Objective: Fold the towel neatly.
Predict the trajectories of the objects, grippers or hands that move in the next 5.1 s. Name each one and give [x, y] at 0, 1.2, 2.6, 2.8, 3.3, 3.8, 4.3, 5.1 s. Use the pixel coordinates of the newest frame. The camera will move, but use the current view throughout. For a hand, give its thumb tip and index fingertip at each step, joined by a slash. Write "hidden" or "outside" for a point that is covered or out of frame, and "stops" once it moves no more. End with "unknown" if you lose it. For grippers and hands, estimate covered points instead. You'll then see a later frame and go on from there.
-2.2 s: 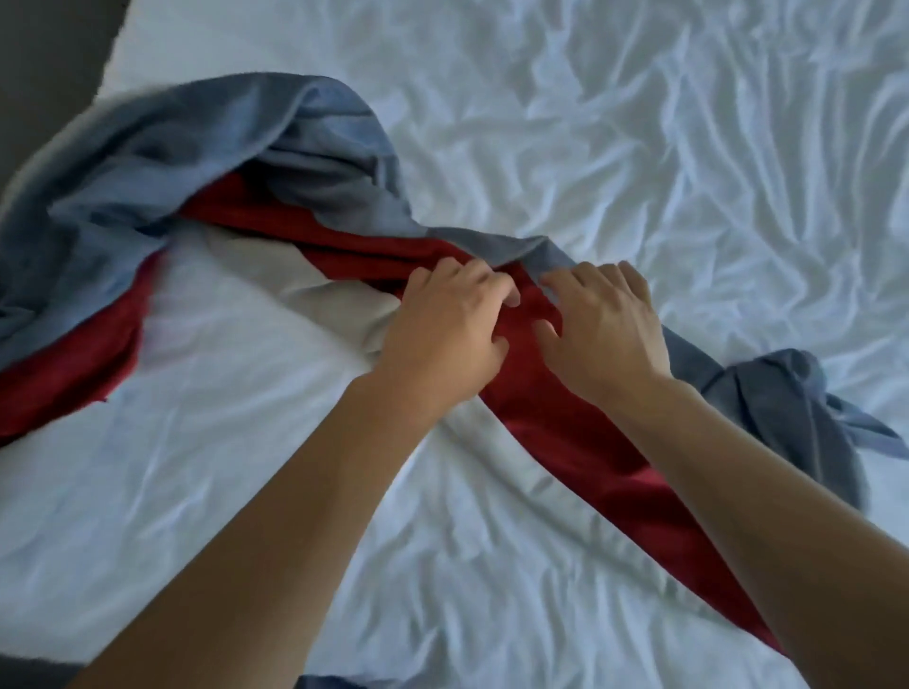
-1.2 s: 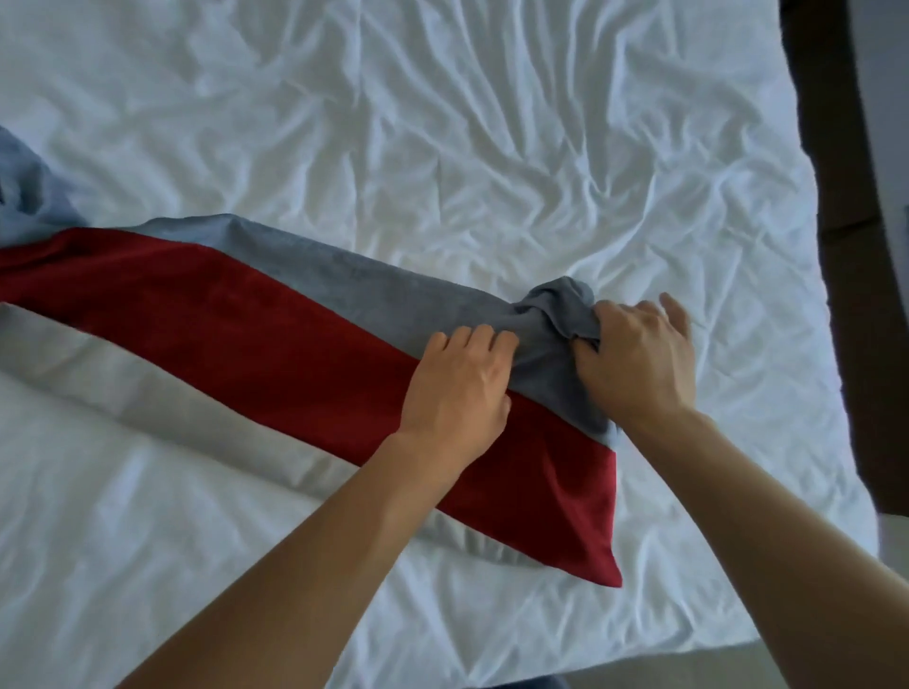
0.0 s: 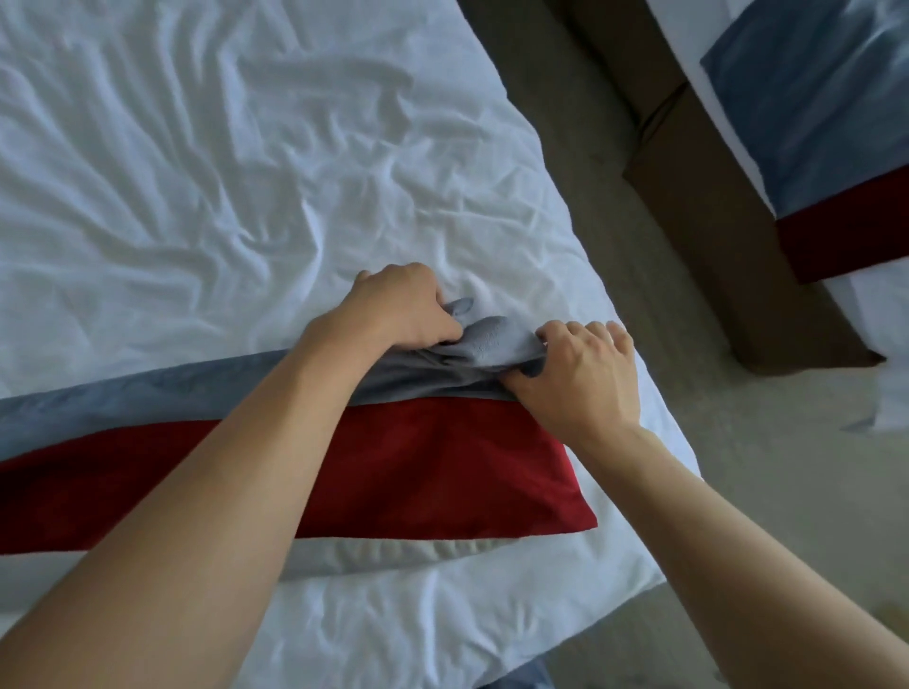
blue-gray towel with red and white stripes: [128, 433] [565, 330] [231, 414] [242, 431] [193, 449] [202, 418] [307, 398] [297, 386]
left hand: [453, 320]/[430, 329] [638, 163]/[631, 158] [464, 291]/[453, 288] [469, 314]/[476, 300] [462, 286]/[458, 299] [417, 203]/[417, 217] [408, 281]/[414, 283] [374, 266]/[355, 240]
right hand: [506, 362]/[542, 353] [707, 296]/[717, 306] [495, 238]/[483, 247] [499, 275]/[479, 277] [530, 245]/[522, 246] [432, 229]/[431, 235] [484, 267]/[466, 266] [414, 208]/[404, 194]

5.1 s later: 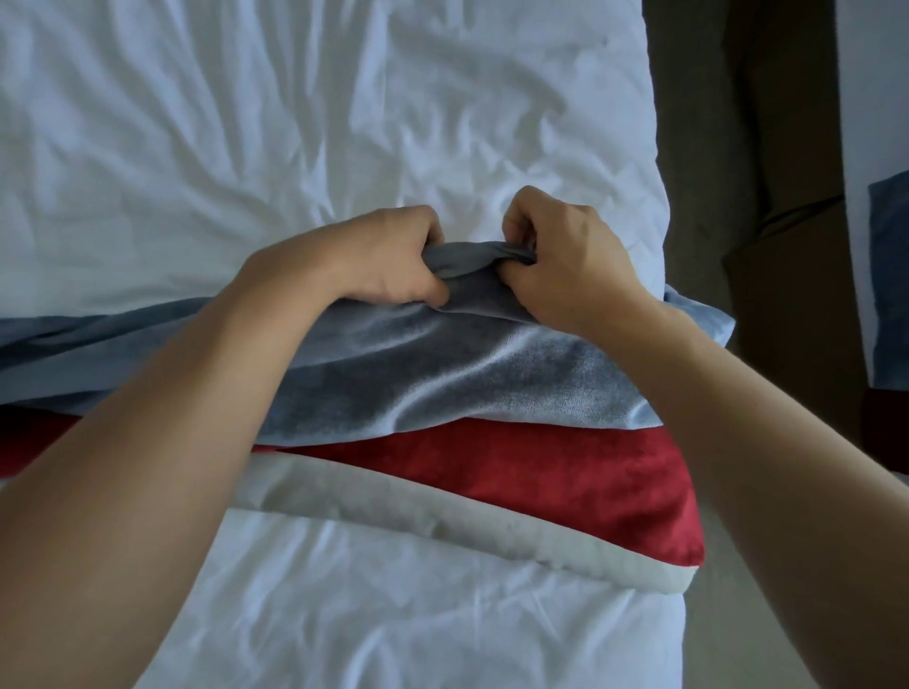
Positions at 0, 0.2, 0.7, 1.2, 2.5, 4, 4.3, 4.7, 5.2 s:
blue-gray towel with red and white stripes: [320, 398] [317, 385] [287, 381] [61, 336] [58, 350] outside outside outside outside
left hand: [447, 301]/[439, 266] [418, 237]/[411, 236] [332, 221]/[333, 210] [265, 251]/[256, 237] [98, 226]/[80, 215] outside outside outside outside
right hand: [515, 261]/[511, 243] [530, 240]/[519, 221] [479, 201]/[480, 194] [364, 219]/[377, 205] [186, 200]/[191, 203] outside/[29, 153] outside/[8, 183] outside outside

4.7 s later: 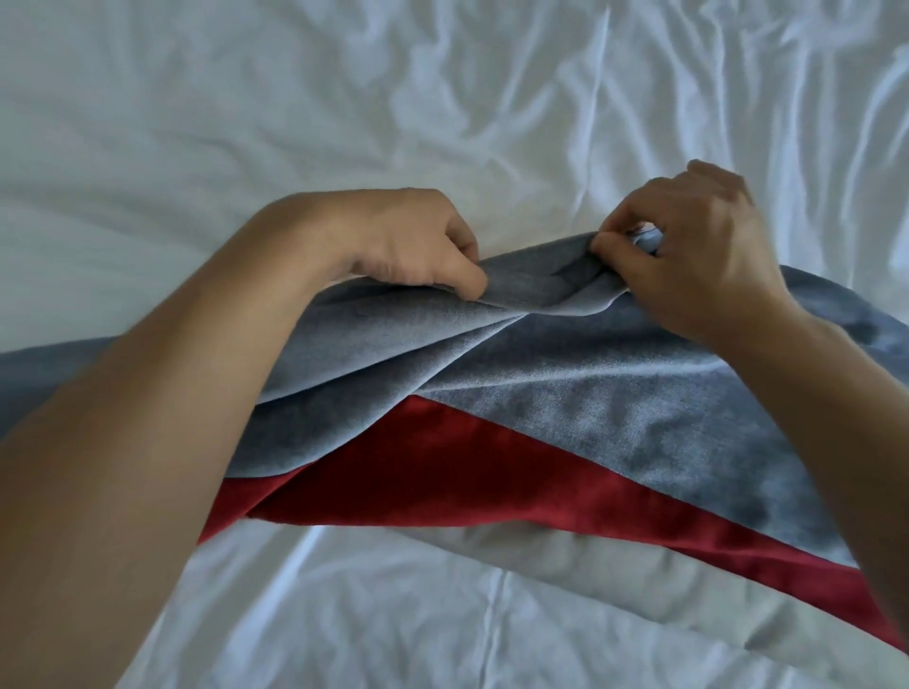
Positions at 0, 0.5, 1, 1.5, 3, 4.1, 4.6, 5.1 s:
blue-gray towel with red and white stripes: [490, 405] [450, 387] [424, 358] [387, 377] [189, 379] [108, 313] [58, 304] [30, 311]
left hand: [476, 289]/[470, 292] [407, 184]/[394, 225] [310, 221]/[299, 202] [277, 292]/[261, 262] [35, 245]/outside outside outside outside
right hand: [599, 226]/[607, 240] [429, 188]/[431, 199] [466, 137]/[477, 152] [367, 177]/[364, 159] [99, 225]/[90, 205] outside outside outside

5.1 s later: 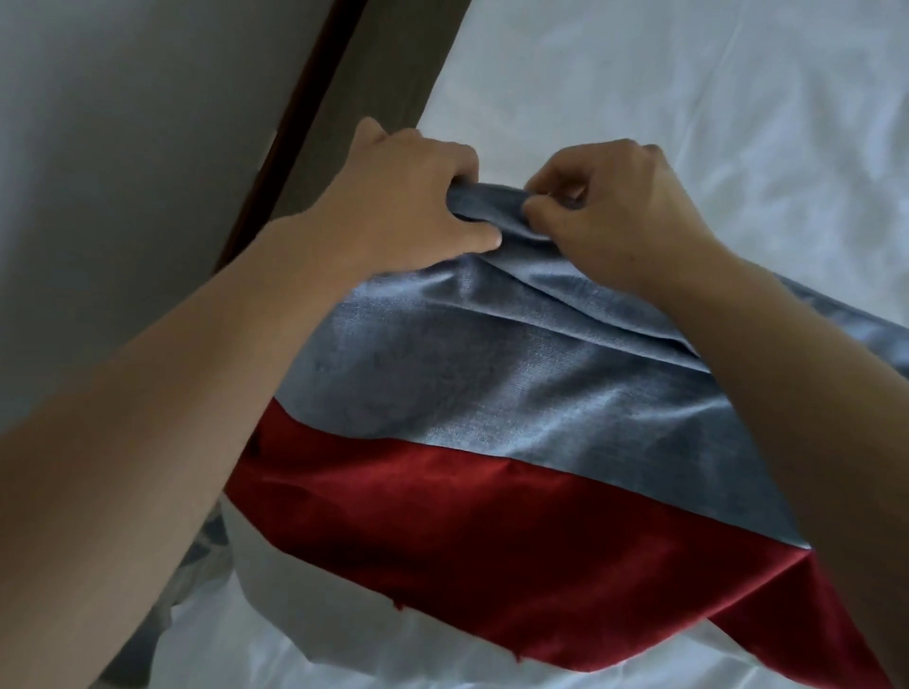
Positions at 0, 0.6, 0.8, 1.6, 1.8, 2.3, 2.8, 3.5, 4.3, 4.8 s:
blue-gray towel with red and white stripes: [682, 469] [633, 452] [620, 453] [634, 411] [641, 410] [677, 456] [768, 561] outside outside outside
left hand: [501, 216]/[462, 210] [408, 235]/[416, 239] [368, 170]/[374, 167] [367, 72]/[383, 76] [395, 106]/[389, 63] [375, 381]/[375, 374] [523, 655]/[523, 565] [661, 624]/[679, 617] [727, 688]/[708, 671] [724, 684]/[728, 676]
right hand: [536, 192]/[523, 199] [486, 201]/[468, 205] [496, 186]/[494, 208] [510, 120]/[513, 147] [517, 119]/[527, 104] [496, 379]/[501, 368] [589, 605]/[592, 588] [817, 681]/[804, 669] outside outside

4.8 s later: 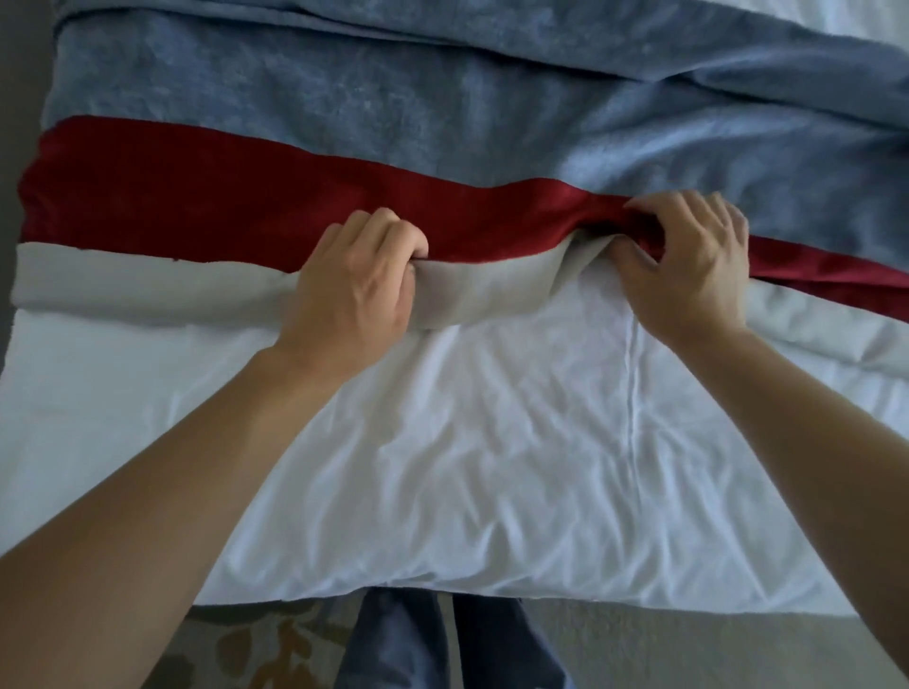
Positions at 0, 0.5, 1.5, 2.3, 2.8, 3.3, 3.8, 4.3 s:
blue-gray towel with red and white stripes: [611, 156] [618, 148] [637, 158] [633, 199] [650, 250] [665, 277] [750, 275] [730, 271]
left hand: [398, 262]/[404, 258] [387, 213]/[396, 208] [458, 263]/[454, 255] [458, 339]/[454, 343] [439, 382]/[440, 389] [685, 441]/[704, 436] [834, 369]/[843, 342] [833, 369]/[820, 368]
right hand: [627, 233]/[641, 206] [672, 250]/[691, 236] [672, 251]/[667, 257] [702, 362]/[698, 368] [733, 426]/[727, 439] [894, 430]/[885, 408] outside outside

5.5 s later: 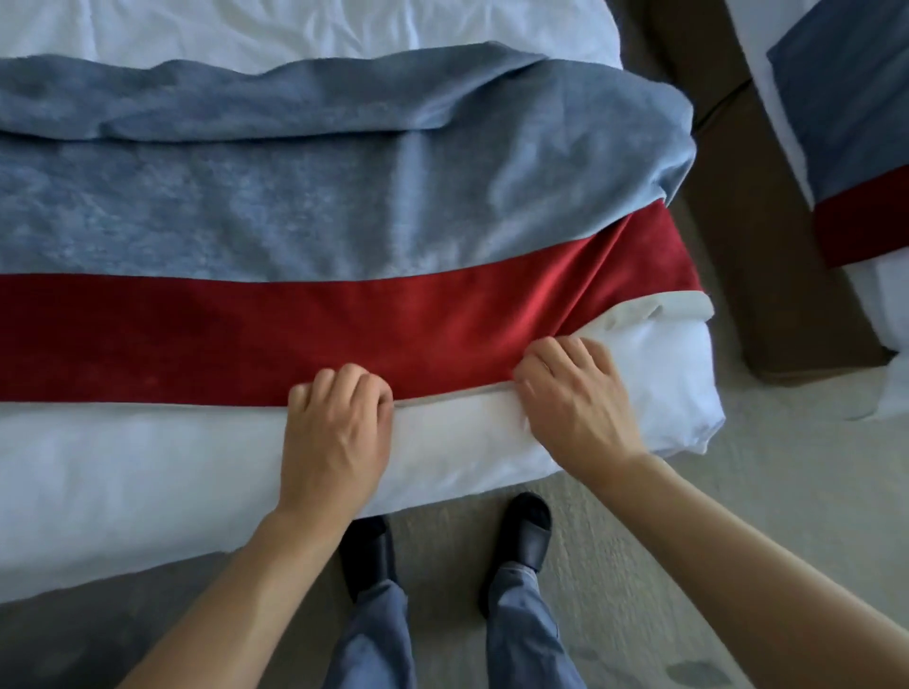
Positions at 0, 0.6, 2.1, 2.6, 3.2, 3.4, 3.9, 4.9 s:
blue-gray towel with red and white stripes: [199, 227] [391, 239] [280, 195] [147, 109] [256, 141] [259, 141] [254, 113] [120, 68]
left hand: [380, 403]/[379, 404] [601, 323]/[603, 317] [555, 295]/[551, 285] [394, 123]/[383, 92] [340, 58]/[329, 62] [331, 41]/[324, 39] outside [324, 23]/outside
right hand: [536, 379]/[529, 380] [670, 309]/[666, 295] [633, 239]/[634, 230] [502, 46]/[507, 40] [494, 31]/[503, 61] [470, 55]/[473, 55] [447, 17]/[454, 17] [425, 35]/[433, 24]

